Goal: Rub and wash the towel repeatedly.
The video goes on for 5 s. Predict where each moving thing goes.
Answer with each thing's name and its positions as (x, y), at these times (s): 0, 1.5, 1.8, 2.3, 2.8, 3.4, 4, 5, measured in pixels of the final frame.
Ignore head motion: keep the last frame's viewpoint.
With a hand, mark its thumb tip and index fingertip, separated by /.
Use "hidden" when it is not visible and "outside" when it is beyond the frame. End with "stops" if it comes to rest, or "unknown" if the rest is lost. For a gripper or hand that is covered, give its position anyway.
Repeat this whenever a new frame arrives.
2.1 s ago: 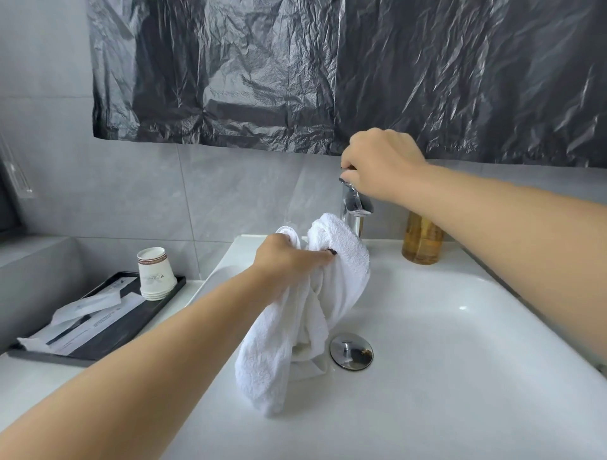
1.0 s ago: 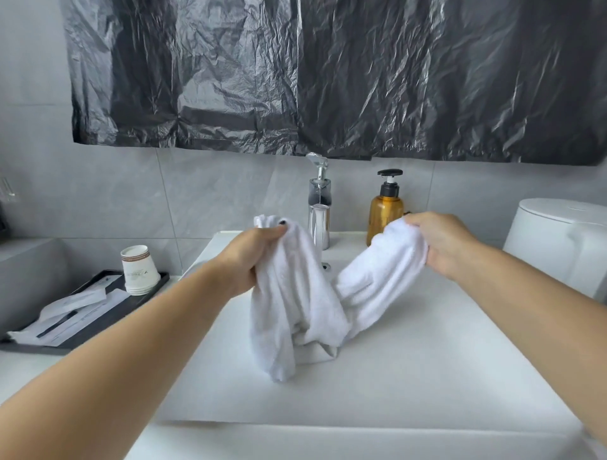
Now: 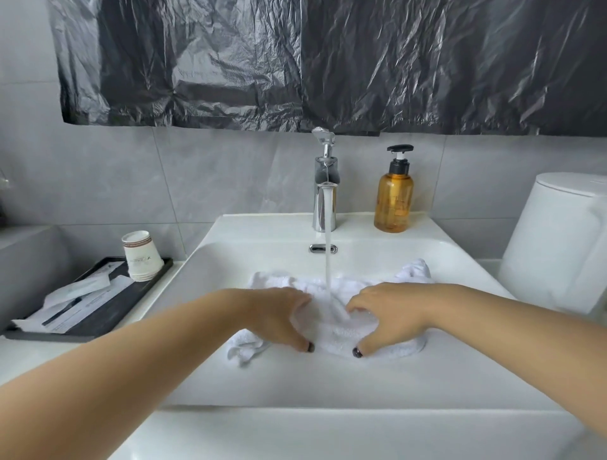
white towel: (330, 318) (339, 302) (340, 302) (335, 324) (334, 313) (330, 321) (331, 312) (338, 278)
left hand: (310, 341)/(310, 298) (301, 298)/(316, 282) (301, 271)/(297, 279) (321, 353)/(325, 290) (298, 321)/(322, 291) (295, 285)/(291, 275) (318, 308)/(314, 283) (315, 254)/(322, 244)
right hand: (355, 348)/(348, 313) (383, 307)/(362, 302) (400, 262)/(407, 259) (343, 353)/(336, 297) (360, 327)/(336, 293) (362, 291)/(354, 266) (334, 335)/(338, 291) (368, 229)/(391, 226)

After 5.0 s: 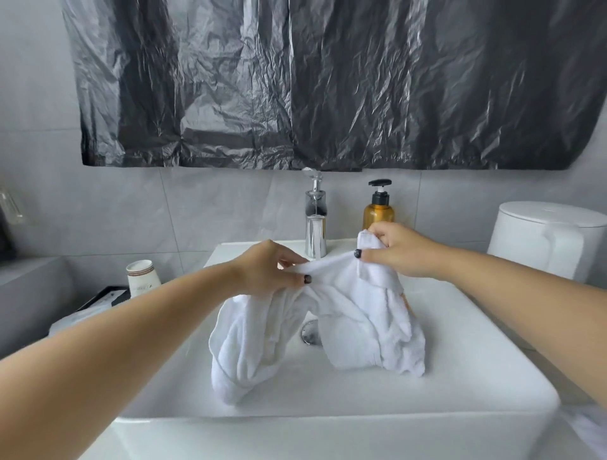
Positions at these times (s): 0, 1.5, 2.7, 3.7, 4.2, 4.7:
white towel: (327, 299) (315, 349) (331, 298) (346, 333) (324, 362) (342, 361)
left hand: (307, 278)/(313, 268) (311, 323)/(308, 322) (321, 287)/(309, 294) (329, 284)/(338, 298) (316, 294)/(353, 307) (324, 286)/(347, 296)
right hand: (353, 255)/(373, 251) (337, 332)/(341, 323) (339, 217)/(312, 162) (362, 281)/(357, 298) (310, 281)/(330, 305) (321, 263)/(331, 302)

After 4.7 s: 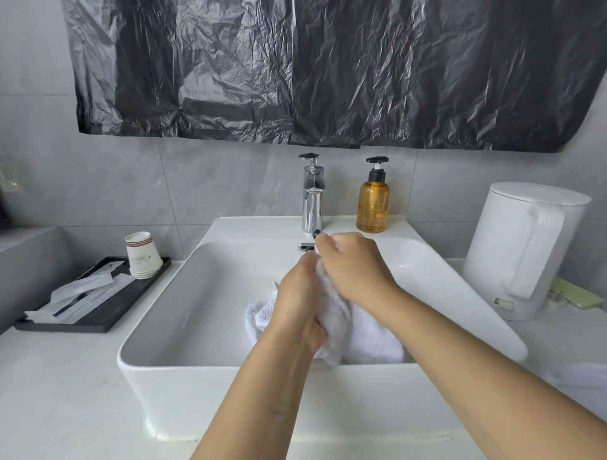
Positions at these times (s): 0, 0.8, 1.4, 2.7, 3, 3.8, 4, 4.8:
white towel: (337, 321) (325, 336) (334, 329) (264, 322) (331, 326) (345, 321) (373, 282) (359, 308)
left hand: (322, 254)/(343, 263) (305, 243)/(318, 256) (327, 270)/(348, 280) (320, 286)/(327, 296) (323, 274)/(355, 287) (330, 266)/(356, 279) (385, 308)/(364, 298) (325, 261)/(345, 275)
right hand: (319, 231)/(328, 267) (306, 248)/(330, 284) (315, 255)/(332, 286) (304, 278)/(321, 307) (336, 257)/(351, 288) (343, 255)/(371, 274) (362, 186)/(396, 199) (375, 254)/(409, 262)

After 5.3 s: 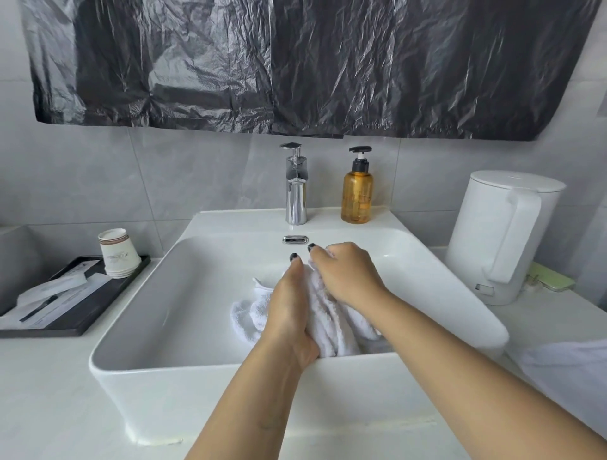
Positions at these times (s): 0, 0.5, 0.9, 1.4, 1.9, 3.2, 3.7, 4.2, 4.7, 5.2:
white towel: (324, 315) (328, 318) (322, 325) (320, 329) (319, 335) (318, 318) (316, 317) (314, 323) (311, 324) (313, 294)
left hand: (302, 256)/(341, 275) (309, 261)/(343, 275) (301, 260)/(337, 275) (290, 265)/(322, 278) (286, 271)/(306, 282) (293, 263)/(328, 274) (293, 263)/(331, 273) (299, 264)/(325, 268) (293, 270)/(323, 280) (300, 196)/(310, 217)
right hand: (315, 244)/(334, 272) (317, 249)/(341, 267) (309, 261)/(336, 286) (300, 266)/(325, 292) (291, 266)/(315, 286) (300, 252)/(318, 265) (303, 250)/(322, 264) (298, 252)/(316, 270) (297, 257)/(318, 281) (315, 246)/(305, 280)

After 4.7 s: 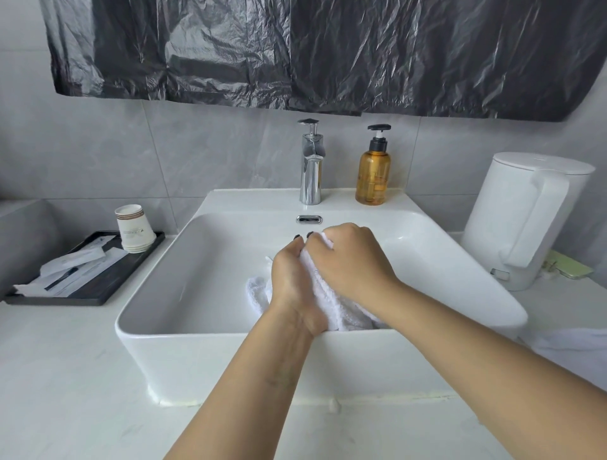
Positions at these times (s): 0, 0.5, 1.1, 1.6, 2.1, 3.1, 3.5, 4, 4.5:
white towel: (328, 299) (331, 270) (340, 219) (331, 269) (343, 249) (318, 287) (313, 289) (312, 299) (321, 294)
left hand: (310, 247)/(342, 256) (321, 171)/(329, 194) (320, 230)/(292, 234) (311, 230)/(290, 236) (319, 245)/(305, 248) (290, 251)/(299, 251) (293, 243)/(312, 252) (280, 247)/(298, 250) (304, 247)/(315, 253)
right hand: (316, 233)/(338, 256) (335, 222)/(322, 257) (381, 133)/(384, 140) (342, 255)/(350, 217) (343, 195)/(341, 182) (316, 243)/(322, 232) (304, 227)/(321, 242) (282, 246)/(299, 261) (298, 242)/(309, 260)

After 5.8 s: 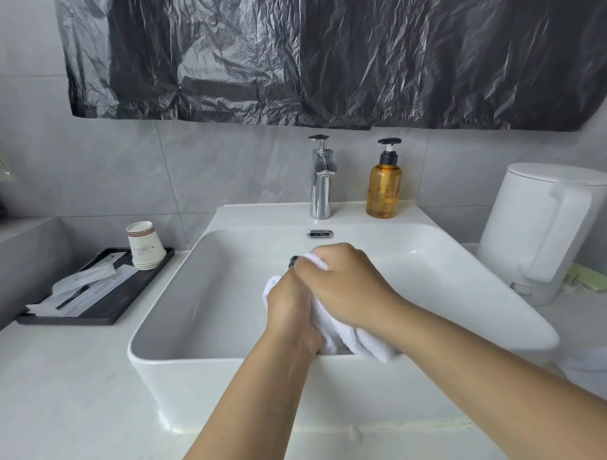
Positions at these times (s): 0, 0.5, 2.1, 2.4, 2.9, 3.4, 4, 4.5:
white towel: (330, 322) (333, 317) (335, 313) (336, 315) (336, 317) (335, 322) (364, 285) (368, 273)
left hand: (322, 267)/(315, 274) (326, 268)/(321, 261) (312, 265)/(325, 270) (327, 264)/(331, 276) (325, 269)/(325, 274) (324, 271)/(324, 274) (331, 264)/(314, 272) (293, 313)/(262, 264)
right hand: (303, 262)/(326, 282) (307, 258)/(323, 272) (307, 245)/(319, 265) (311, 243)/(320, 270) (309, 248)/(323, 268) (305, 252)/(319, 271) (380, 180)/(393, 189) (402, 138)/(425, 151)

